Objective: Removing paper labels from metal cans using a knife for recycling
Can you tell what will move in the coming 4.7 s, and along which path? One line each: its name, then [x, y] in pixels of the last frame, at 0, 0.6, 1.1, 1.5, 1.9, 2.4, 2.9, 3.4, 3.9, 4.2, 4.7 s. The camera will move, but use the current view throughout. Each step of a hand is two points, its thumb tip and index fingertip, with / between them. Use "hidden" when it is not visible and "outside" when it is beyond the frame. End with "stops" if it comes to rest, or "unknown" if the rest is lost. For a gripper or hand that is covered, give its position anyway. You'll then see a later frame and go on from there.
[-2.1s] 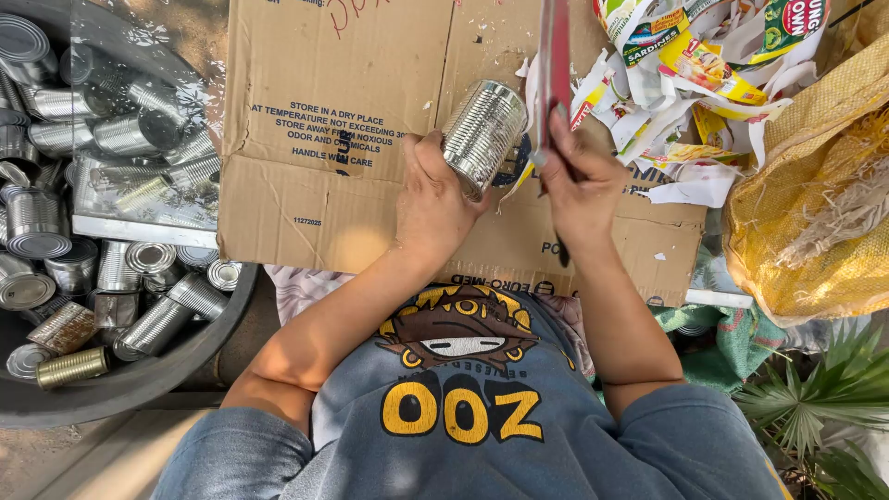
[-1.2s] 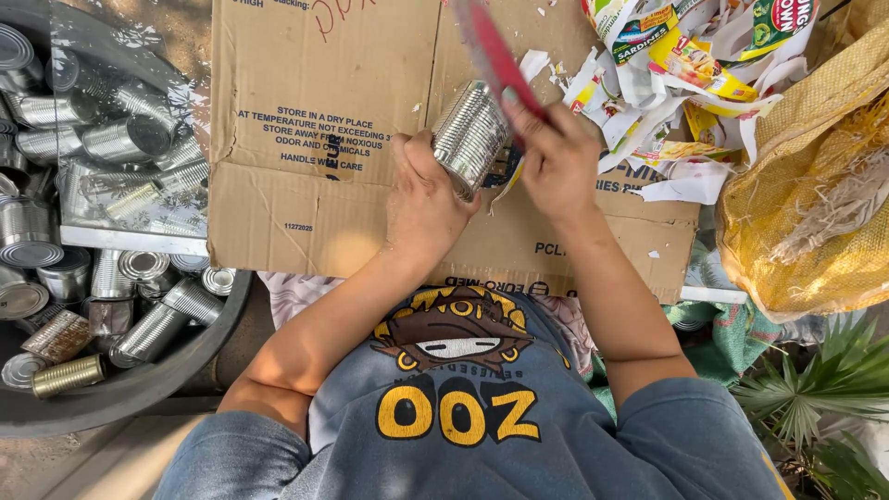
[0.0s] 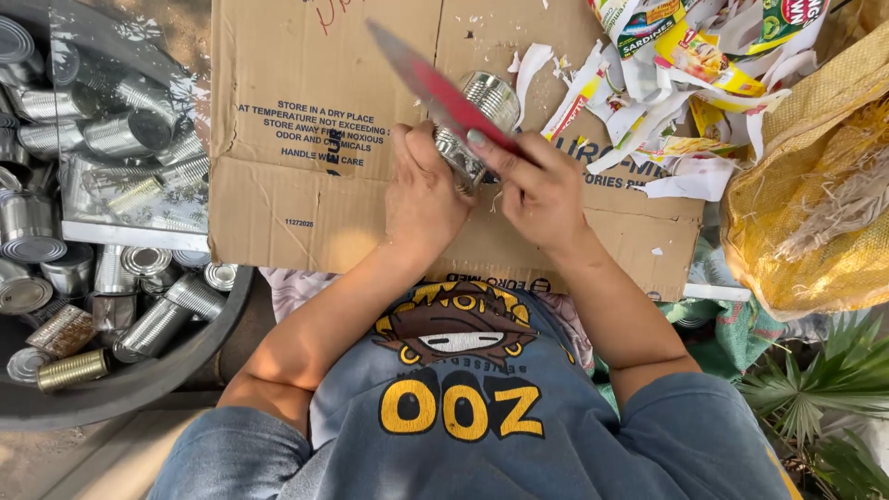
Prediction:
ribbed silver tin can: [478, 125] [478, 124] [472, 133] [479, 134] [485, 135] [484, 136] [475, 141] [482, 137] [480, 136] [471, 142] [470, 132]
red kitchen knife: [472, 122] [483, 118] [508, 90] [524, 84] [528, 86] [475, 125] [511, 92] [528, 81] [492, 116] [502, 96] [524, 76]
right hand: [502, 151]/[469, 143] [501, 164]/[479, 148] [527, 146]/[505, 109] [543, 136]/[518, 98] [553, 138]/[522, 100] [504, 160]/[473, 150] [529, 122]/[498, 109] [549, 129]/[521, 88] [526, 157]/[484, 122] [520, 135]/[492, 119] [541, 112]/[515, 88]

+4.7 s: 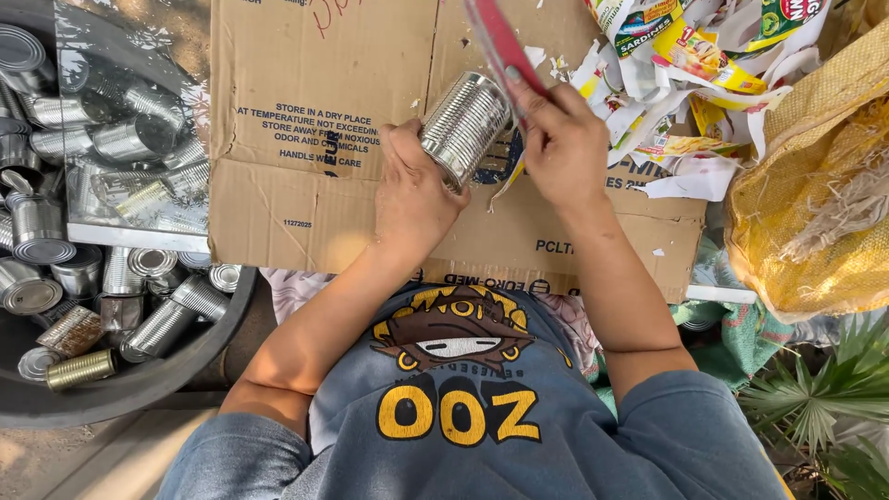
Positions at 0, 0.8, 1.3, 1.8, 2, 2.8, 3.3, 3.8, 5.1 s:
ribbed silver tin can: [464, 128] [468, 126] [460, 121] [463, 123] [466, 124] [467, 124] [450, 128] [484, 127] [520, 101]
red kitchen knife: [514, 69] [510, 70] [444, 129] [467, 120] [465, 121] [458, 127] [568, 76] [576, 78] [578, 143]
left hand: [462, 188]/[417, 121] [459, 178]/[418, 121] [456, 177]/[411, 125] [449, 182]/[416, 124] [451, 183]/[420, 129] [461, 188]/[423, 130] [461, 178]/[403, 127] [489, 181]/[432, 107] [511, 168]/[473, 106]
right hand: [532, 106]/[506, 82] [532, 123]/[508, 85] [472, 175]/[444, 155] [444, 172]/[460, 126] [448, 167]/[456, 131] [453, 176]/[456, 147] [575, 123]/[570, 77] [572, 113]/[585, 82] [570, 107]/[550, 79]

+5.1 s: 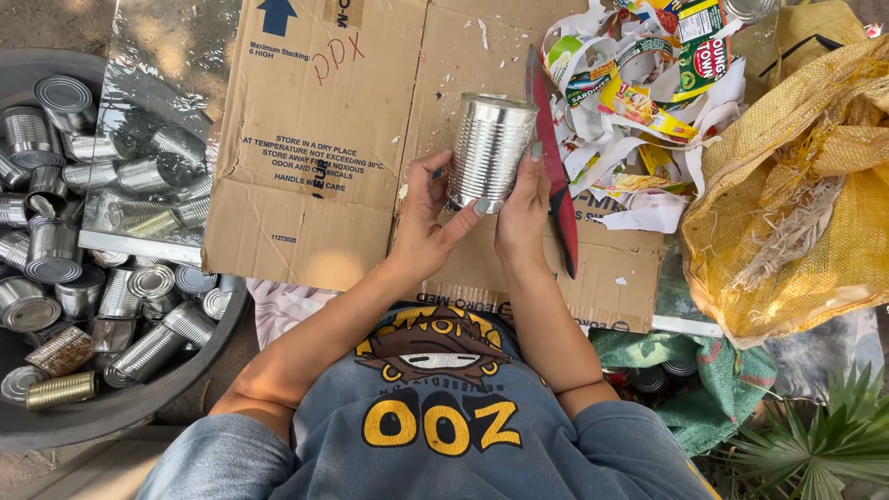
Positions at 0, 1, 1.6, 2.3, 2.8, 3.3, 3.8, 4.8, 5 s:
ribbed silver tin can: [489, 151] outside outside hidden hidden hidden hidden hidden hidden
ribbed silver tin can: hidden hidden hidden hidden hidden hidden [618, 352] [703, 383] [740, 400]
left hand: [484, 208]/[452, 156] [59, 306]/[43, 282] [60, 317]/outside [540, 330]/[550, 301] [624, 387]/[625, 358] [681, 405]/[663, 393] [653, 346]/[625, 340] [711, 371]/[692, 344] [726, 414]/[742, 363]
right hand: [533, 159]/[518, 137] [127, 274]/[101, 236] [227, 317]/[205, 298] [653, 346]/[653, 343] [676, 373]/[678, 367] [647, 404]/[651, 404] [608, 367]/[616, 364] [659, 380]/[713, 409] [689, 394]/[739, 425]

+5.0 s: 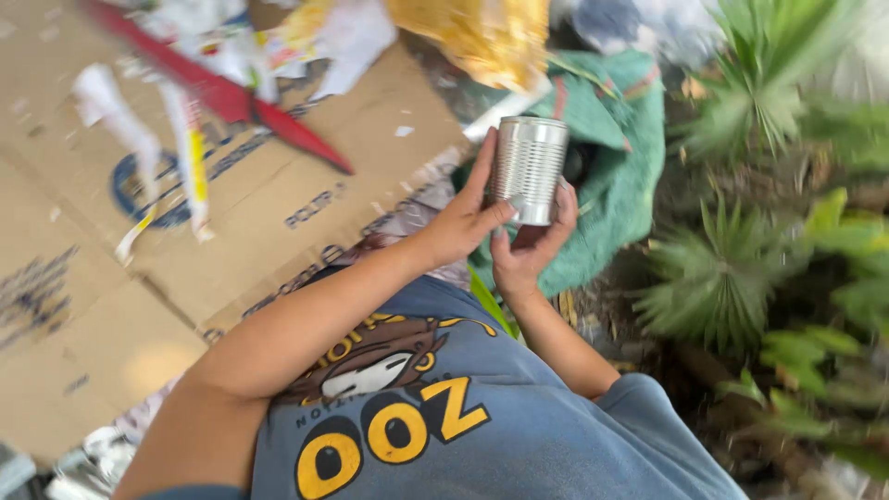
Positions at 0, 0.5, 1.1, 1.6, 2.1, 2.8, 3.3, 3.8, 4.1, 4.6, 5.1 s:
ribbed silver tin can: [529, 169] [463, 177] [249, 124] hidden hidden hidden hidden hidden hidden hidden outside
slim orange juice can: hidden hidden hidden hidden hidden [474, 131] [474, 131] [485, 127] [398, 168] outside outside
left hand: [521, 208]/[498, 129] [462, 237]/[430, 148] [289, 137]/[199, 100] [505, 294]/[536, 237] [523, 103]/[524, 123] [441, 88]/[428, 100] [449, 93]/[440, 95] [470, 117]/[468, 128] [398, 93]/[420, 113] outside outside
right hand: [484, 222]/[558, 187] [496, 240]/[500, 190] [417, 213]/[401, 169] [650, 203]/[622, 167] [536, 153]/[528, 142] [457, 183]/[451, 153] [498, 126]/[510, 113] [470, 130]/[495, 109] [352, 207]/[357, 168] outside outside

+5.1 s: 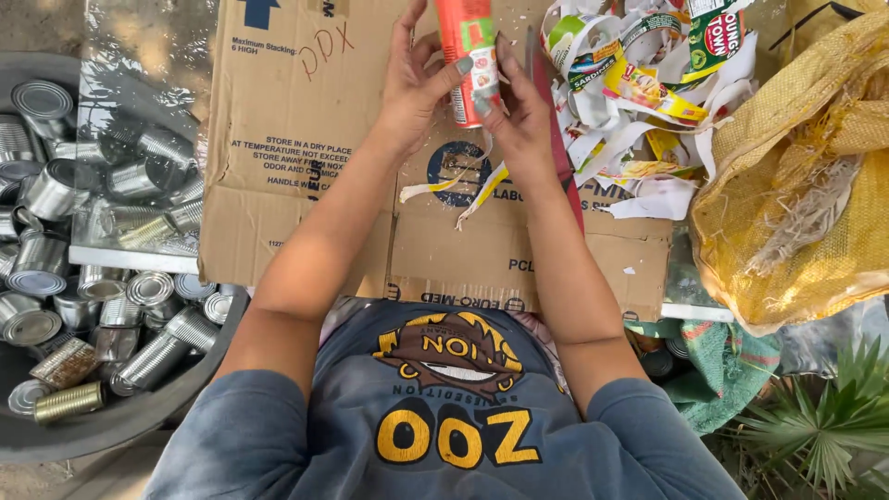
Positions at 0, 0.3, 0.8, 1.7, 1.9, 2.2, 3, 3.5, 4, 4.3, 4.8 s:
red kitchen knife: [558, 139] [554, 144] [546, 153] [473, 197] [513, 160] [500, 134] [444, 166] [453, 219] [486, 140] [545, 105] [557, 122]
slim orange juice can: [469, 58] [473, 59] [337, 47] [275, 49] [276, 44] [277, 35] [291, 40] [314, 34] [336, 41] [378, 34] [425, 24]
white paper strip: [447, 89] [447, 89] [447, 89] [447, 89] [523, 99] hidden hidden hidden hidden hidden hidden
left hand: [466, 75]/[422, 2] [461, 92]/[434, 15] [326, 84]/[306, 53] [272, 74]/[274, 55] [267, 71]/[276, 53] [271, 67]/[269, 49] [285, 69]/[287, 50] [307, 69]/[297, 45] [304, 72]/[322, 52] [349, 69]/[359, 62] [438, 66]/[427, 24]
right hand: [477, 109]/[501, 50] [508, 94]/[540, 52] [558, 224]/[573, 176] [490, 271]/[491, 235] [515, 221]/[524, 202] [505, 203]/[515, 171] [457, 216]/[469, 207] [476, 279]/[486, 267] [499, 200]/[512, 171] [550, 155]/[564, 126] [446, 76]/[458, 31]

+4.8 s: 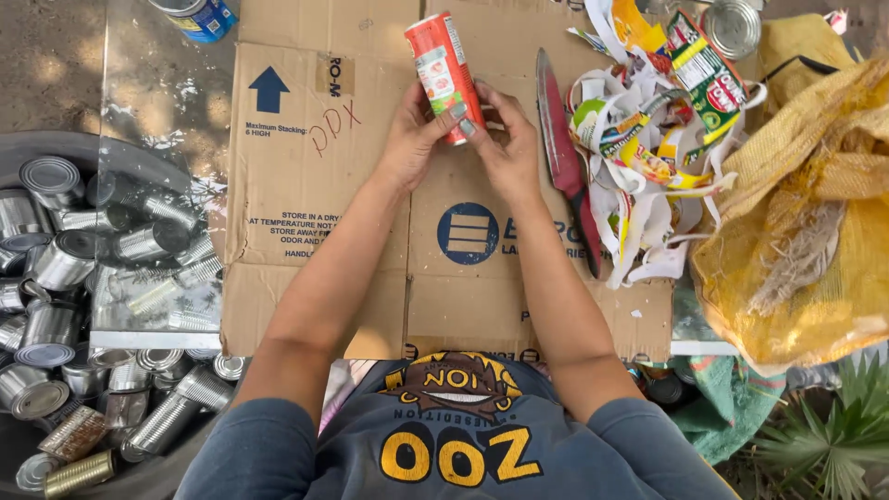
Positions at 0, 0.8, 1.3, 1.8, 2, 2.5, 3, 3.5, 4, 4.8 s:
right hand: [465, 130]/[478, 87] [488, 124]/[484, 117] [482, 122]/[480, 117] [474, 130]/[475, 126] [472, 129]/[472, 119] [477, 129]/[473, 130] [472, 135]/[473, 131] [476, 144]/[470, 134] [473, 141]/[470, 138] [468, 149]/[468, 146]

